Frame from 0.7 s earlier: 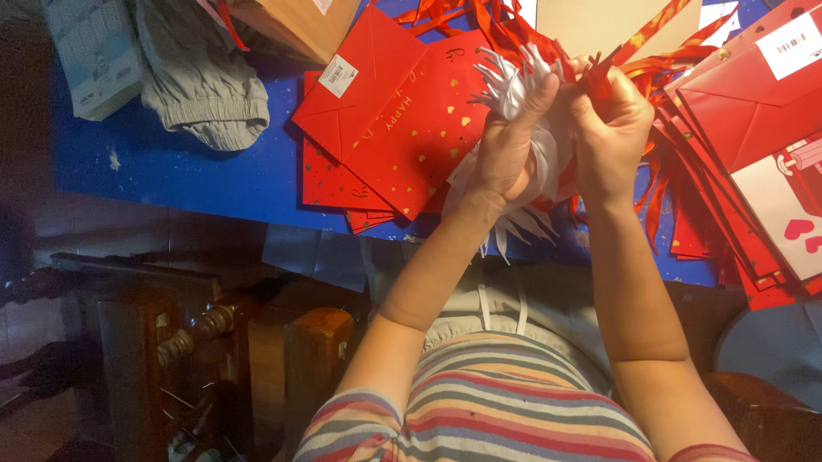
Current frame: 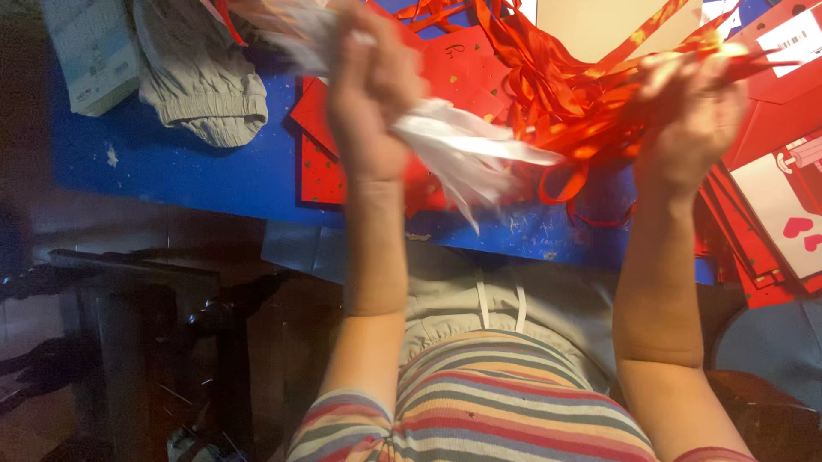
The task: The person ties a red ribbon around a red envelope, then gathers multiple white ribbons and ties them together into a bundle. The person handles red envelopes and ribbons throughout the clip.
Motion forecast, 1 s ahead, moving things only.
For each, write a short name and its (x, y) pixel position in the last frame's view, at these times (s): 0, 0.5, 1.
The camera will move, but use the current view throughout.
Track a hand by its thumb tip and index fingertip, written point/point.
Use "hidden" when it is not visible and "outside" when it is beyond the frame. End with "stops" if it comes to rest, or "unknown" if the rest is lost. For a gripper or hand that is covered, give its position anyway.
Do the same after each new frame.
bundle of white ribbons: (401, 113) (357, 114) (383, 131)
bunch of red ribbons: (636, 103) (655, 136) hidden
left hand: (350, 39)/(370, 24) (438, 85)/(443, 63) (499, 113)/(491, 39)
right hand: (718, 65)/(682, 68) (800, 72)/(749, 120) unknown

